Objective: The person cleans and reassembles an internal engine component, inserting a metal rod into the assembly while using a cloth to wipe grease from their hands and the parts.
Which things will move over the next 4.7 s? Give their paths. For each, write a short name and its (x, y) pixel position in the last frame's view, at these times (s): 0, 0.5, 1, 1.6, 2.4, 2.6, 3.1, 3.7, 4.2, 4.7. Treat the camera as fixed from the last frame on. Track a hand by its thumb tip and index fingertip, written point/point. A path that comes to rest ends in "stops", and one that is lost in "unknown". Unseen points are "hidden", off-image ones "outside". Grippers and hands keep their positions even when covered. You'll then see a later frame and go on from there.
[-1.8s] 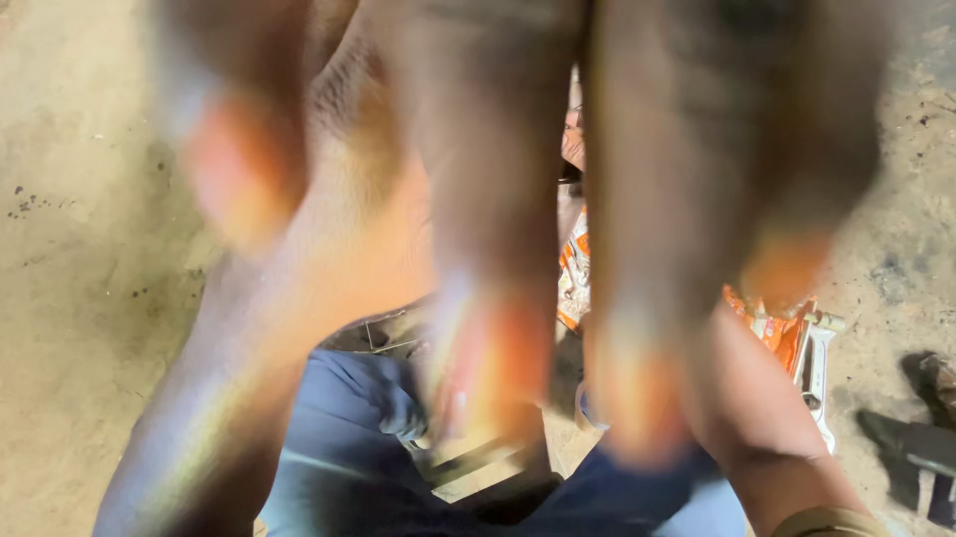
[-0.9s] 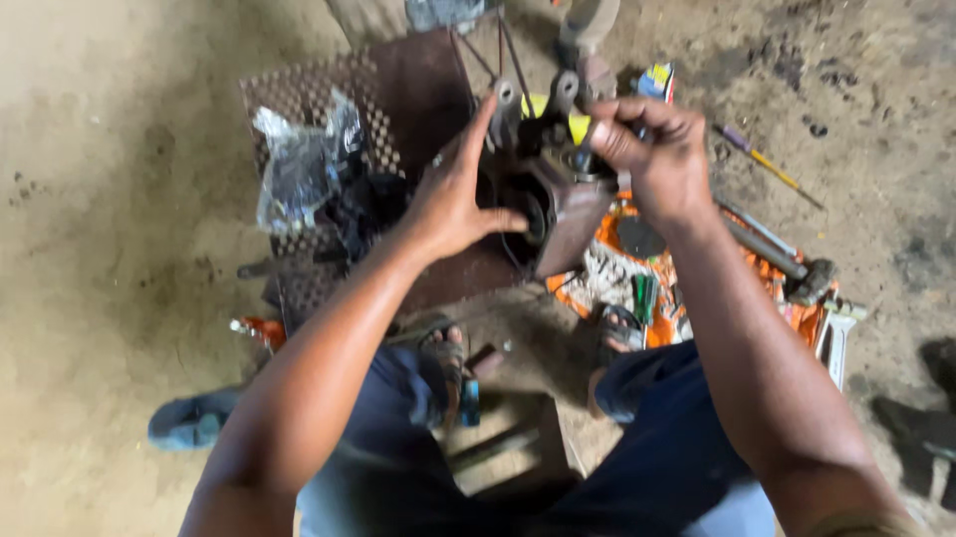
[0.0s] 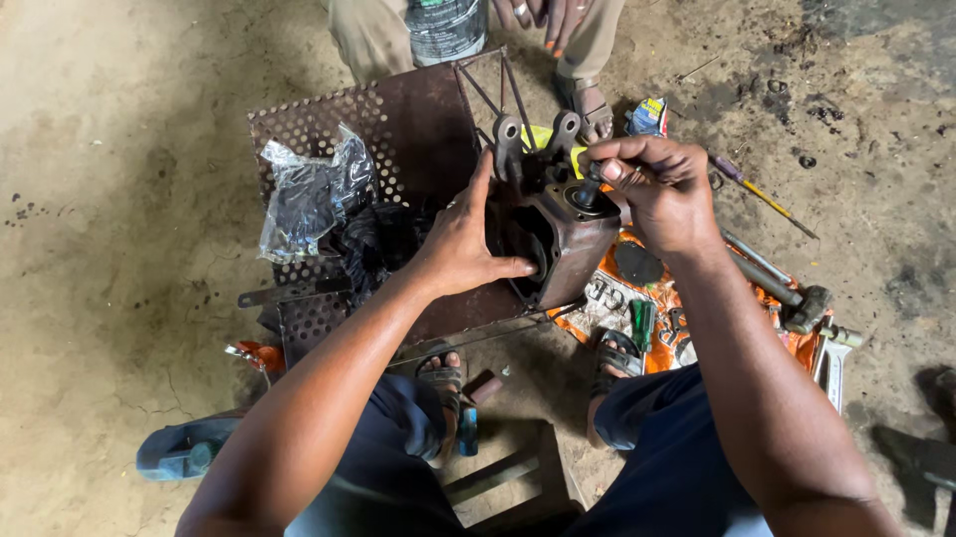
dark striped cloth rag: (379, 246) (379, 246) (379, 246) (379, 246) (379, 246) (379, 246) (379, 246) (379, 246) (379, 246) (365, 219)
threaded metal shaft: (590, 182) (597, 192) (593, 185) (590, 181) (595, 175) (594, 179) (591, 183) (584, 189) (581, 191) (617, 178)
left hand: (530, 271)/(481, 148) (533, 271)/(489, 151) (531, 264)/(482, 150) (530, 266)/(483, 148) (525, 270)/(480, 149) (527, 268)/(482, 150) (529, 265)/(484, 149) (532, 260)/(485, 149) (505, 241)/(463, 148) (296, 200)/(313, 179)
right hand: (602, 170)/(597, 157) (586, 179)/(615, 161) (592, 167)/(629, 160) (600, 164)/(610, 147) (605, 170)/(607, 151) (594, 167)/(619, 148) (591, 163)/(622, 146) (583, 168)/(612, 151) (604, 163)/(622, 146) (608, 220)/(603, 212)

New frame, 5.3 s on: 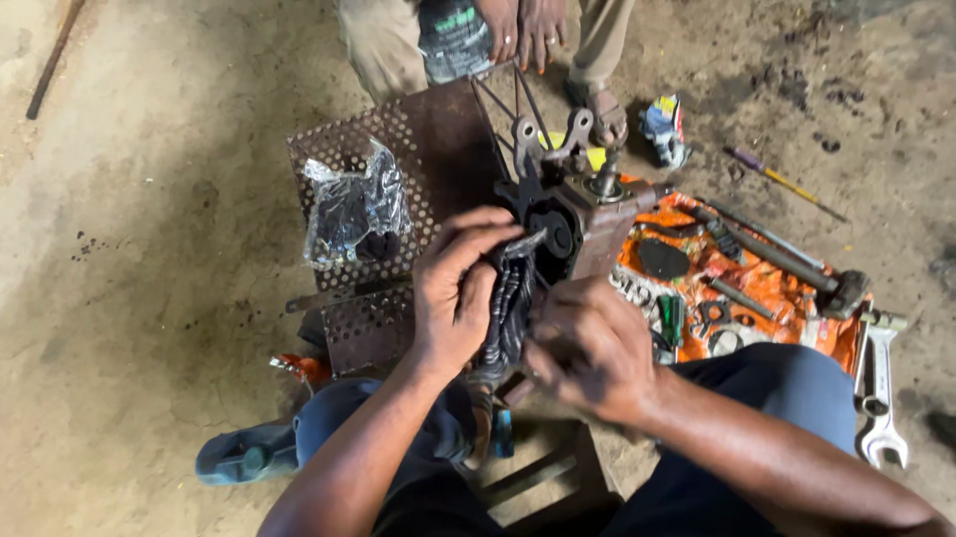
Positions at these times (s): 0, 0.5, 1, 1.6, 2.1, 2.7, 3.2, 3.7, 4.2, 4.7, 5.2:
dark striped cloth rag: (509, 298) (616, 294) (669, 273) (628, 204) (617, 192) (609, 174) (650, 146) (536, 156) (537, 149) (471, 173) (433, 220)
left hand: (491, 267)/(517, 230) (552, 373)/(533, 225) (638, 403)/(626, 253) (575, 248)/(560, 181) (572, 254)/(537, 148) (574, 254)/(536, 150) (582, 255)/(530, 156) (534, 178)/(532, 147) (558, 181)/(542, 168) (449, 154)/(473, 136) (384, 151)/(417, 167)
right hand: (530, 344)/(548, 328) (622, 260)/(619, 199) (670, 250)/(664, 225) (604, 198)/(609, 194) (574, 173)/(585, 162) (575, 171)/(579, 165) (643, 141)/(650, 114) (634, 166)/(634, 154) (615, 184)/(617, 174) (646, 185)/(645, 175) (519, 299)/(528, 220)

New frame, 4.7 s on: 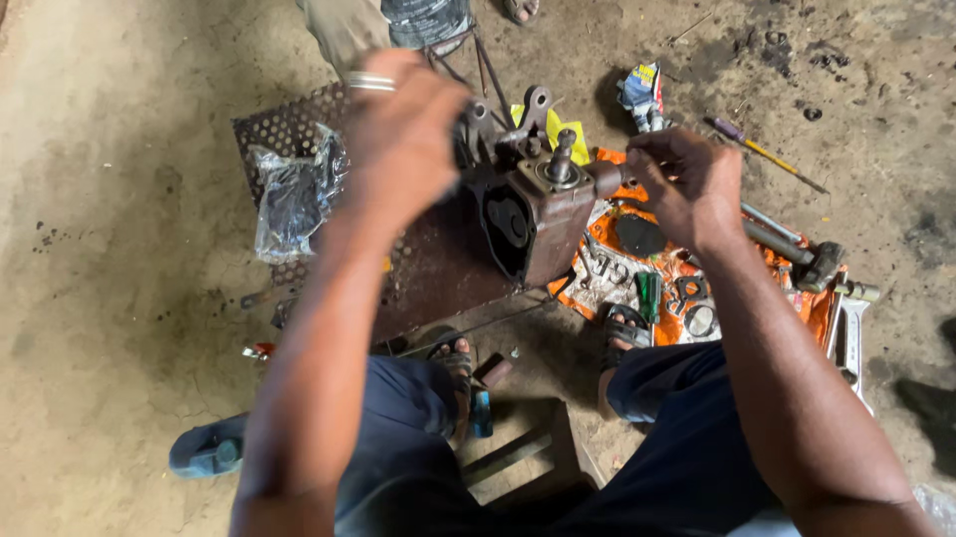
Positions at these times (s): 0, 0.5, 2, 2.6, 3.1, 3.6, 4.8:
dark striped cloth rag: (448, 149) (413, 195) (334, 185) (436, 216) (369, 175) (382, 170) (614, 202)
left hand: (426, 129)/(450, 108) (354, 127)/(392, 144) (353, 139)/(334, 118) (390, 184)/(411, 156) (369, 154)/(333, 121) (408, 143)/(387, 127) (521, 339)/(530, 238)
right hand: (638, 157)/(636, 146) (500, 283)/(508, 200) (423, 269)/(424, 254) (412, 176)/(407, 233) (388, 260)/(401, 165) (592, 149)/(629, 112) (581, 249)/(594, 178)

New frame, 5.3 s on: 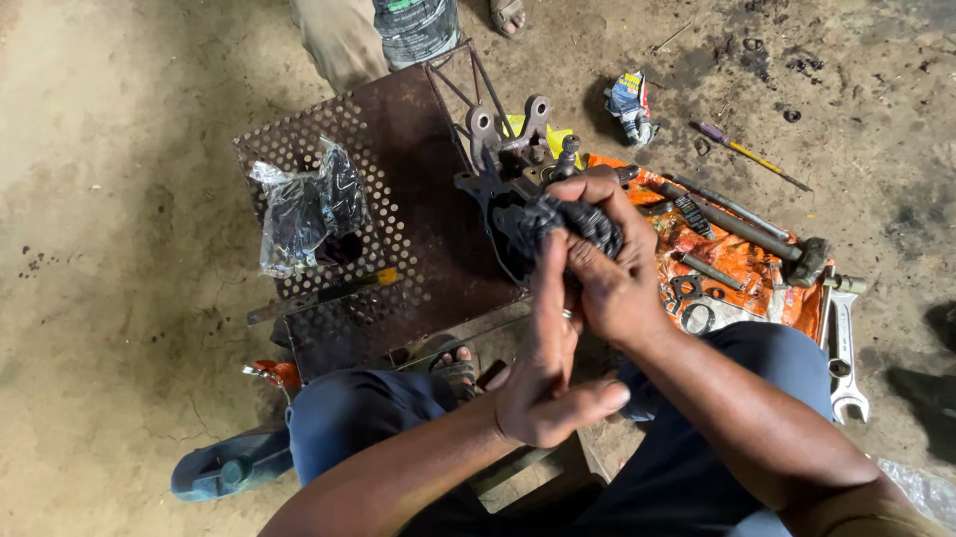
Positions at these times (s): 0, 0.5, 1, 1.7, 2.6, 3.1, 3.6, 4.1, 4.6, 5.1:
dark striped cloth rag: (556, 231) (500, 309) (478, 302) (582, 329) (574, 277) (557, 292) (401, 239) stops
left hand: (603, 389)/(544, 237) (514, 277)/(541, 261) (502, 286)/(495, 242) (629, 398)/(631, 360) (524, 344)/(555, 271) (546, 325)/(565, 290) (423, 235)/(397, 185) (502, 237)/(491, 194) (552, 222)/(543, 157) (526, 240)/(523, 165)
right hand: (563, 235)/(565, 209) (493, 334)/(475, 281) (548, 335)/(507, 318) (518, 397)/(518, 397) (537, 267)/(549, 195) (606, 236)/(531, 236) (594, 186)/(597, 157) (594, 178)/(586, 164) (588, 240)/(592, 162) (596, 225)/(600, 195)

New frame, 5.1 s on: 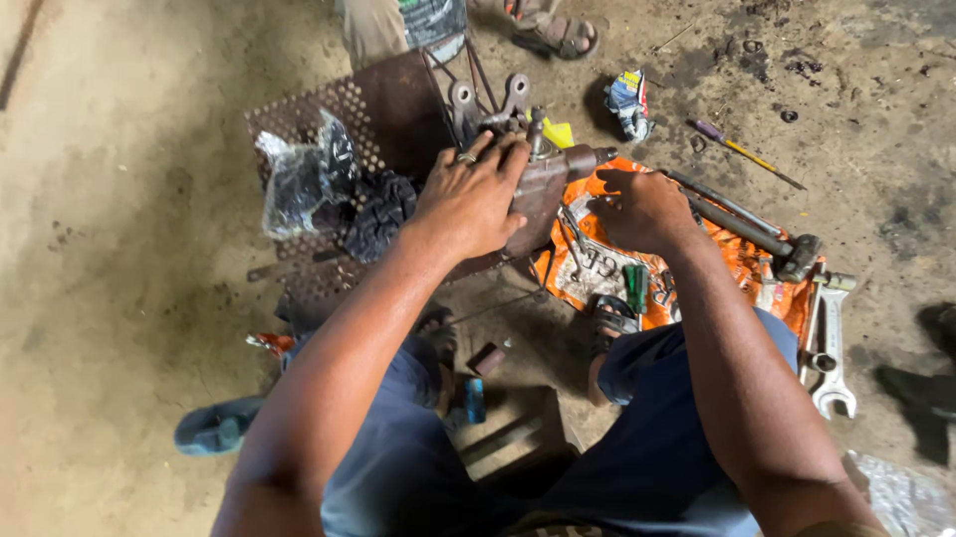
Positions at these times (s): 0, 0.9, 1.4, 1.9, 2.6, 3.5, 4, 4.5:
left hand: (519, 221)/(517, 145) (545, 230)/(542, 149) (542, 228)/(542, 147) (548, 223)/(545, 147) (538, 144)/(532, 137) (550, 134)/(545, 126) (550, 133)/(544, 127) (525, 124)/(524, 118)
right hand: (591, 209)/(598, 181) (584, 145)/(579, 149) (581, 144)/(579, 153) (582, 143)/(581, 152) (570, 148)/(577, 148) (569, 139)/(577, 148) (570, 141)/(577, 149) (571, 137)/(580, 135)

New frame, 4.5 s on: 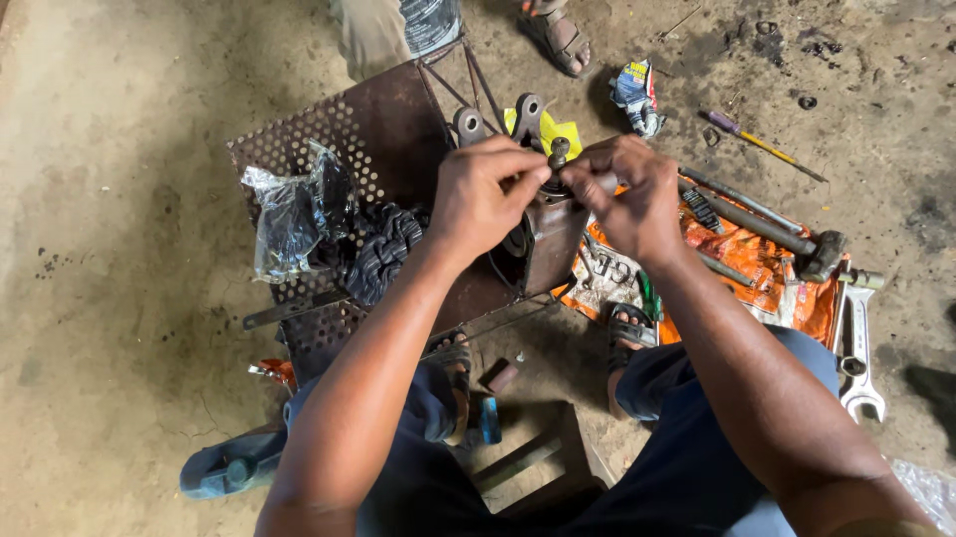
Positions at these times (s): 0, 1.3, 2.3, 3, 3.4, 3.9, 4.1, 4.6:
left hand: (528, 154)/(527, 147) (476, 125)/(471, 123) (477, 128)/(471, 127) (561, 159)/(549, 150) stops
right hand: (579, 163)/(588, 161) (618, 132)/(619, 137) (618, 134)/(619, 138) (585, 164)/(593, 164) (572, 158)/(578, 160) (572, 158)/(578, 166) (574, 161)/(583, 162) (576, 164)/(585, 169)

